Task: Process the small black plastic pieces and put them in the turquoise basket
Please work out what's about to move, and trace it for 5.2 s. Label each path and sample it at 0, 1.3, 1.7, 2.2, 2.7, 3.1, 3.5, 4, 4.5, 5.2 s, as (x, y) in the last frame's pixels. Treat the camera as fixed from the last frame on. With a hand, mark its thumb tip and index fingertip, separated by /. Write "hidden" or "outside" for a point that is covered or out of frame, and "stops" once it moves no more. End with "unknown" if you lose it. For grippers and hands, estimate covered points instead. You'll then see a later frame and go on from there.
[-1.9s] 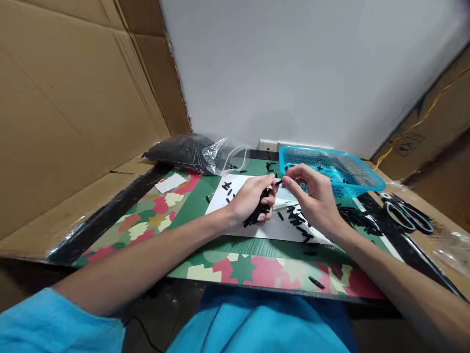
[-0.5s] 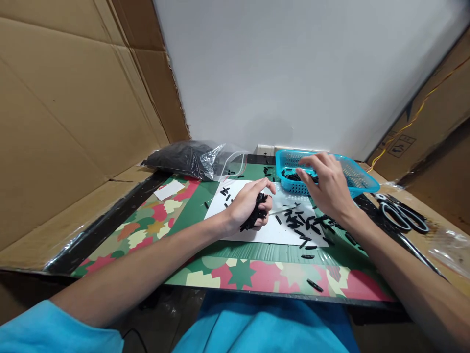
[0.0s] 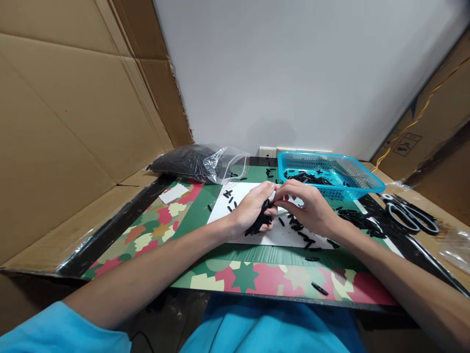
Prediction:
small black plastic piece: hidden hidden hidden (272, 200) (279, 190) (281, 189) (281, 189) (281, 189) (282, 190) (279, 187)
right hand: (275, 200)/(276, 205) (292, 183)/(290, 188) (284, 192)/(279, 194) (282, 194)/(278, 199) (291, 191)/(285, 193) (288, 189)/(285, 190) (286, 191)/(285, 191) (286, 190)/(286, 191) (288, 188)/(285, 191) (282, 208)/(282, 214)

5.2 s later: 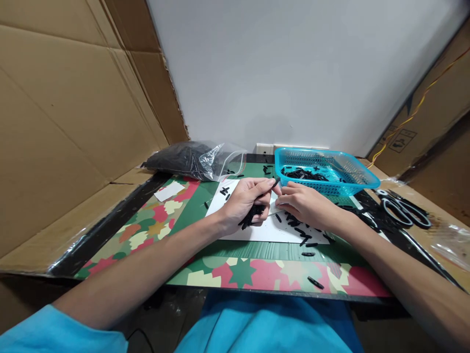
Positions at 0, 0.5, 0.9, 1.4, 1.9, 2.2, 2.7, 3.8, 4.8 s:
bunch of small black plastic pieces: (252, 214) (250, 212) (246, 209) (240, 203) (243, 205) (250, 211) (253, 213) (250, 193) (251, 194)
long thin white tool: (275, 211) (275, 211) (275, 203) (272, 198) (309, 168) (333, 188) (323, 202) (313, 211) (297, 220)
small black plastic piece: (275, 183) (273, 182) (265, 171) (256, 164) (258, 165) (265, 172) (268, 176) (272, 179) (269, 179)
left hand: (280, 180)/(278, 195) (277, 178)/(277, 192) (267, 169)/(270, 181) (259, 162)/(264, 172) (262, 164)/(267, 174) (268, 171)/(275, 181) (269, 174)/(273, 188) (273, 180)/(273, 194) (273, 180)/(269, 200)
right hand: (279, 205)/(279, 211) (281, 211)/(278, 214) (281, 205)/(278, 202) (281, 198)/(285, 202) (290, 175)/(295, 178) (304, 175)/(309, 177) (290, 186)/(296, 194) (282, 191)/(283, 198) (280, 198)/(274, 205)

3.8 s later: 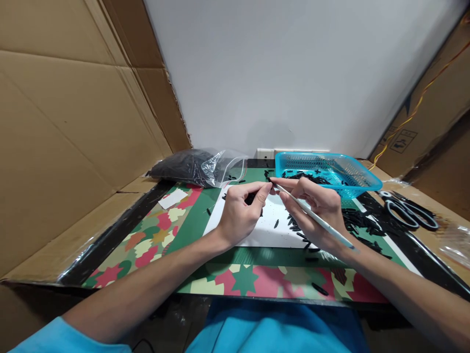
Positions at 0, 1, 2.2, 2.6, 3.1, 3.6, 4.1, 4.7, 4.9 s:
bunch of small black plastic pieces: (251, 199) (252, 199) (256, 204) (253, 216) (255, 220) (256, 226) stops
long thin white tool: (314, 216) (299, 225) (305, 216) (298, 220) (291, 228) (291, 235) stops
small black plastic piece: (272, 184) (270, 185) (271, 185) (264, 180) (271, 185) (278, 189) stops
left hand: (274, 186)/(275, 199) (274, 186)/(271, 206) (274, 186)/(264, 208) (266, 176)/(266, 191) (276, 182)/(272, 198) (280, 185)/(276, 204) (281, 187)/(276, 206) stops
right hand: (282, 196)/(284, 203) (281, 202)/(276, 210) (280, 197)/(275, 201) (283, 200)/(283, 205) (290, 209)/(287, 213) (283, 190)/(278, 181) (281, 193)/(282, 191) stops

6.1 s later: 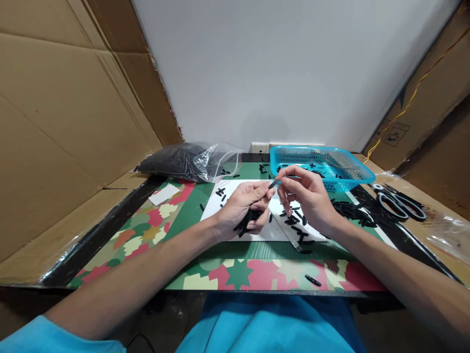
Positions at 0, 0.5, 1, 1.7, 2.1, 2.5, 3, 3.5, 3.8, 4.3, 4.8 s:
left hand: (276, 182)/(267, 200) (277, 184)/(269, 201) (278, 186)/(269, 201) (280, 186)/(268, 199) (280, 184)/(268, 199) (279, 182)/(268, 199) (270, 175)/(264, 196) (270, 176)/(263, 196) (264, 172)/(268, 192) (262, 174)/(278, 196) (272, 180)/(270, 211)
right hand: (281, 179)/(279, 181) (277, 187)/(277, 187) (276, 189)/(278, 185) (275, 186)/(281, 188) (278, 180)/(279, 187) (278, 183)/(276, 185) (278, 183)/(272, 183) (275, 185)/(273, 189) (303, 166)/(299, 171) (266, 206)/(262, 204) (265, 205)/(268, 211)

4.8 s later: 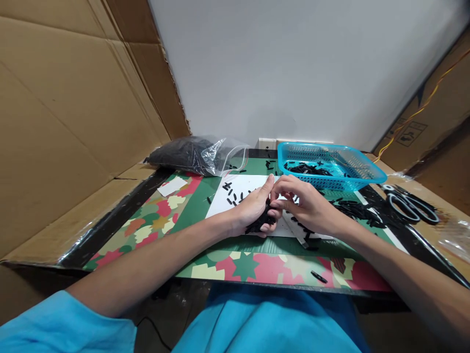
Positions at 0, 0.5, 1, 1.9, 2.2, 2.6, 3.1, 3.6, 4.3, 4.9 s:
bunch of small black plastic pieces: (261, 219) (259, 214) (259, 213) (258, 211) (258, 212) (258, 210) (258, 208) (256, 208) (258, 211) (262, 215)
left hand: (280, 174)/(276, 206) (283, 175)/(274, 192) (283, 173)/(273, 190) (283, 173)/(274, 191) (283, 172)/(273, 190) (280, 171)/(270, 189) (280, 172)/(268, 189) (278, 171)/(267, 189) (281, 173)/(268, 189) (286, 177)/(272, 192)
right hand: (272, 199)/(275, 206) (281, 177)/(284, 185) (283, 175)/(282, 182) (281, 178)/(278, 187) (281, 179)/(280, 188) (278, 183)/(278, 188) (279, 184)/(278, 189) (278, 184)/(280, 192) (285, 188)/(282, 191) (289, 186)/(281, 191)

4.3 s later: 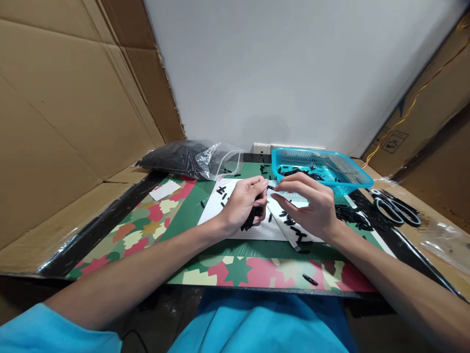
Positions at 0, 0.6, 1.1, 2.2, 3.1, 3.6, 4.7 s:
right hand: (277, 194)/(274, 196) (281, 191)/(274, 196) (281, 192)/(275, 196) (275, 193)/(277, 186) (276, 192)/(275, 190) (277, 189)/(274, 181) (278, 187)/(275, 181)

